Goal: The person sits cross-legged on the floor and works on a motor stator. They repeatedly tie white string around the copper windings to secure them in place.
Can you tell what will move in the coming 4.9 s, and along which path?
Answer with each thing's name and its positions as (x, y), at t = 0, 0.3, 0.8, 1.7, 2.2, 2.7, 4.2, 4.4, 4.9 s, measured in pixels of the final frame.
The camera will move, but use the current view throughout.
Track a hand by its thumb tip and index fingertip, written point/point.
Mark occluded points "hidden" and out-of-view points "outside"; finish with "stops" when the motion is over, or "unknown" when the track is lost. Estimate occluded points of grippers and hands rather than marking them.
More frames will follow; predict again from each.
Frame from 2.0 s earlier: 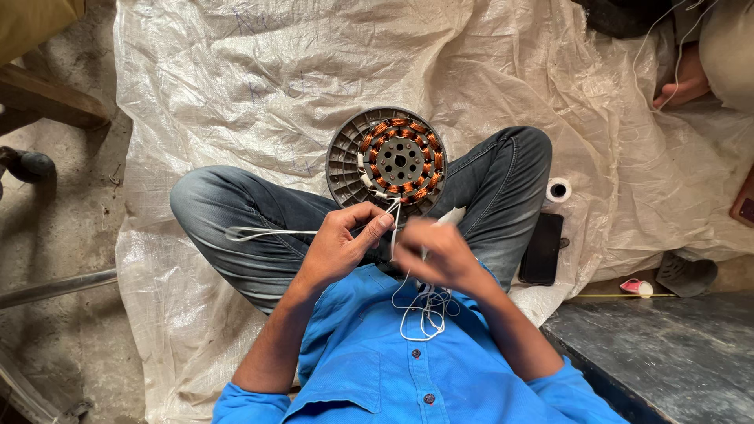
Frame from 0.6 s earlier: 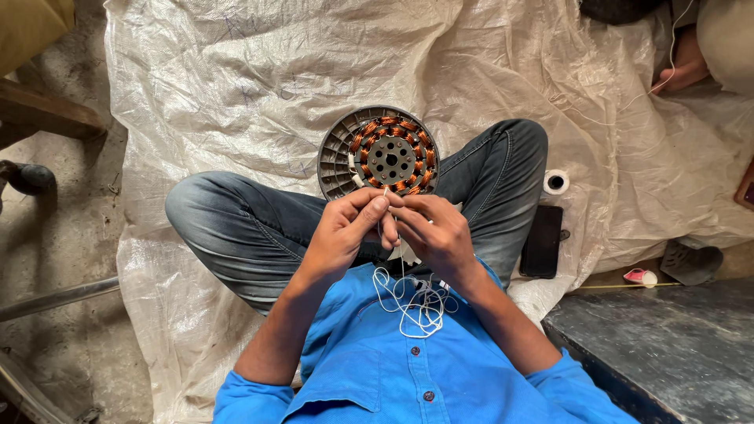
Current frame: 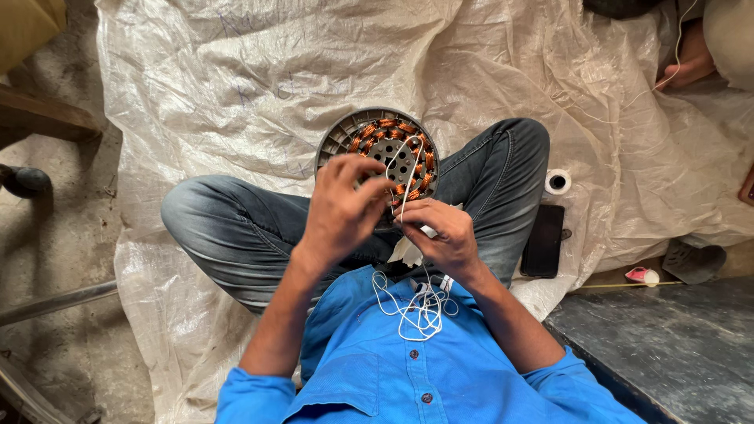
left hand: (389, 194)/(389, 179) (380, 211)/(379, 195) (381, 210)/(388, 192) (385, 215)/(389, 197) (387, 214)/(391, 197) (379, 216)/(390, 200) (379, 209)/(383, 199) (381, 210)/(383, 199) (403, 323)/(416, 268)
right hand: (401, 224)/(402, 216) (399, 208)/(398, 202) (387, 184)/(394, 178) (383, 239)/(387, 233) (388, 222)/(402, 212) (383, 259)/(388, 254) (397, 251)/(392, 256) (421, 241)/(413, 244) (442, 291)/(440, 283)

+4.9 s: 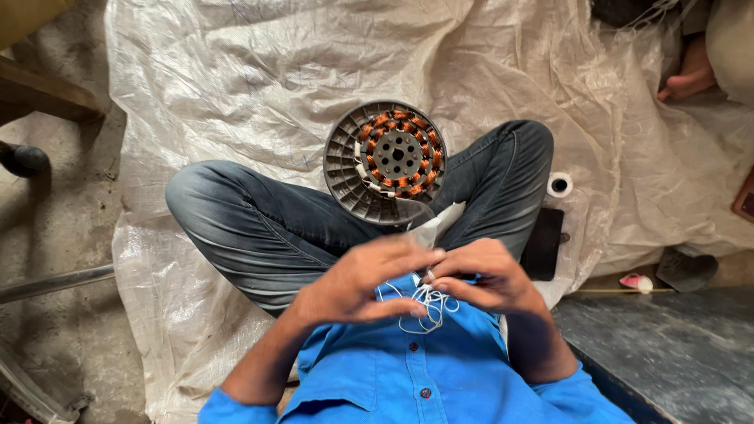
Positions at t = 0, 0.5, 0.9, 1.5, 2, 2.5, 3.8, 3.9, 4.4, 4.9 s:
white string: (422, 300) (425, 289) (420, 299) (335, 212) (295, 204) (296, 223) (257, 202) stops
left hand: (413, 317)/(427, 262) (377, 305)/(380, 289) (398, 288)/(396, 257) (325, 227)/(323, 217) (137, 179)/(127, 176) (320, 234)/(323, 240) (410, 277)/(404, 253) (419, 261)/(414, 226) (395, 249)/(396, 227) (391, 235)/(390, 219)
right hand: (450, 287)/(448, 279) (621, 208)/(615, 196) (405, 270)/(405, 257) (427, 236)/(427, 228) (458, 223)/(460, 215) (429, 254)/(426, 246) (438, 245)/(430, 234) (426, 269)/(418, 258) (420, 275)/(408, 262) (400, 239)/(398, 218)

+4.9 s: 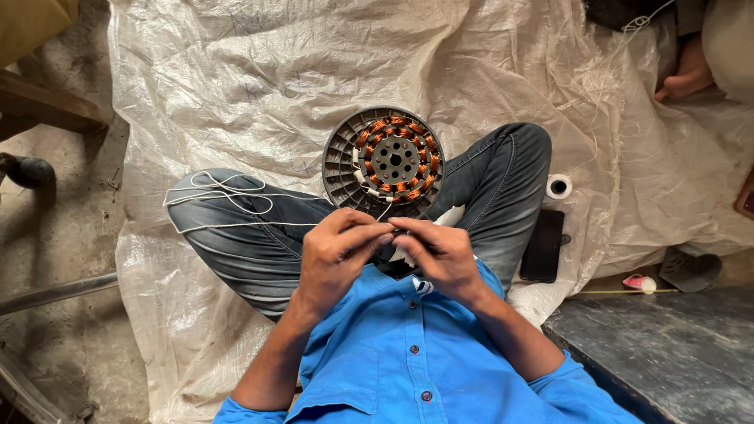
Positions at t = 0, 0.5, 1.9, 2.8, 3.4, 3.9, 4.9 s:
left hand: (387, 238)/(386, 222) (391, 230)/(399, 242) (374, 219)/(373, 210) (389, 217)/(396, 204) (397, 247)/(398, 236) (409, 292)/(416, 281) (380, 227)/(387, 227)
right hand: (397, 241)/(394, 221) (426, 228)/(434, 222) (411, 183)/(418, 182) (392, 175)/(395, 165) (379, 315)/(358, 306) (414, 266)/(402, 249) (411, 216)/(425, 205)

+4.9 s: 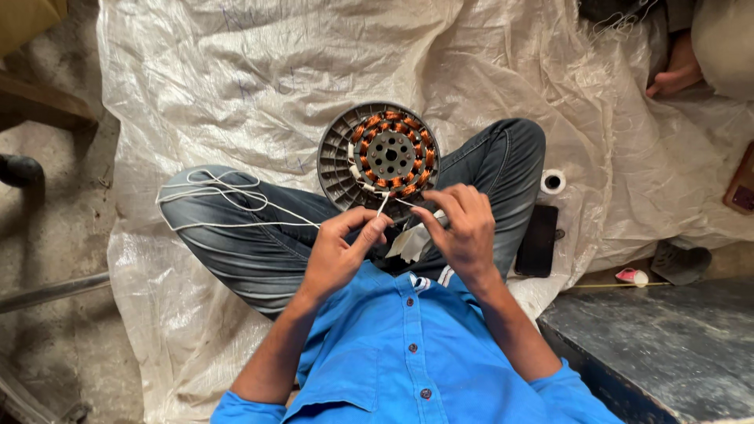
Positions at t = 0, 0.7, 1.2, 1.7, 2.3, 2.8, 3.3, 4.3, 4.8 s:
white string: (259, 208) (321, 227) (398, 243) (398, 251) (402, 268) (421, 298) (425, 299) stops
left hand: (382, 225)/(389, 225) (381, 215)/(389, 218) (378, 214)/(383, 215) (378, 212)/(387, 217) (379, 219)/(388, 220) (384, 223)/(393, 227) (388, 230)/(397, 235) (395, 135)/(392, 119) (392, 202)/(393, 191)
right hand: (412, 214)/(426, 203) (403, 244)/(422, 232) (429, 349)/(424, 329) (410, 306)/(416, 301) (437, 355)/(427, 340) (395, 279)/(397, 268) (400, 219)/(407, 212) stops

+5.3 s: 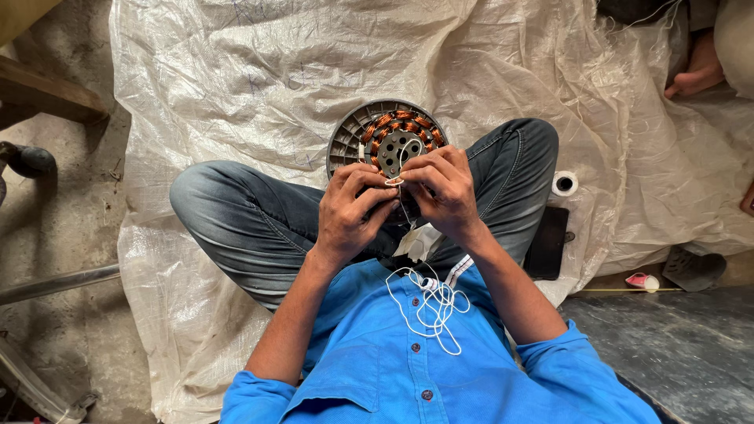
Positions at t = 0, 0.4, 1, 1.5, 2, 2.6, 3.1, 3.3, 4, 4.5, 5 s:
left hand: (397, 204)/(395, 193) (395, 205)/(400, 192) (390, 205)/(398, 190) (389, 206)/(396, 190) (386, 202)/(396, 187) (386, 202)/(398, 189) (380, 265)/(389, 255) (383, 272)/(396, 260) (374, 286)/(393, 274) (334, 241)/(335, 225) (396, 248)/(395, 245)
right hand: (402, 181)/(405, 176) (401, 175)/(406, 171) (398, 230)/(399, 222) (397, 222)/(414, 206) (424, 221)/(418, 221) (410, 247)/(404, 243) (400, 259)/(400, 252) (391, 252)/(389, 241) (388, 252)/(384, 246) (425, 251)/(419, 244) (415, 250)/(419, 236)

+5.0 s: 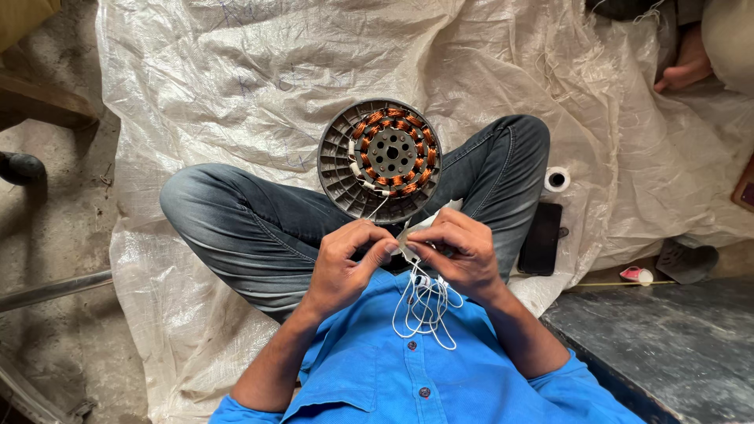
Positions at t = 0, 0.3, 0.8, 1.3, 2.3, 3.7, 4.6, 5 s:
white string: (424, 298) (425, 297) (429, 288) stops
left hand: (391, 246)/(390, 243) (367, 215)/(380, 225) (386, 211)/(374, 202) (375, 204)/(367, 199) (387, 214)/(395, 200) (392, 213)/(380, 201) (390, 202)/(380, 199) (392, 227)/(385, 223)
right hand: (410, 248)/(413, 234) (411, 232)/(417, 223) (406, 184)/(410, 178) (395, 179)/(395, 171) (393, 171)/(395, 163) (391, 174)/(396, 166) (401, 179)/(404, 168) (401, 193)/(400, 175)

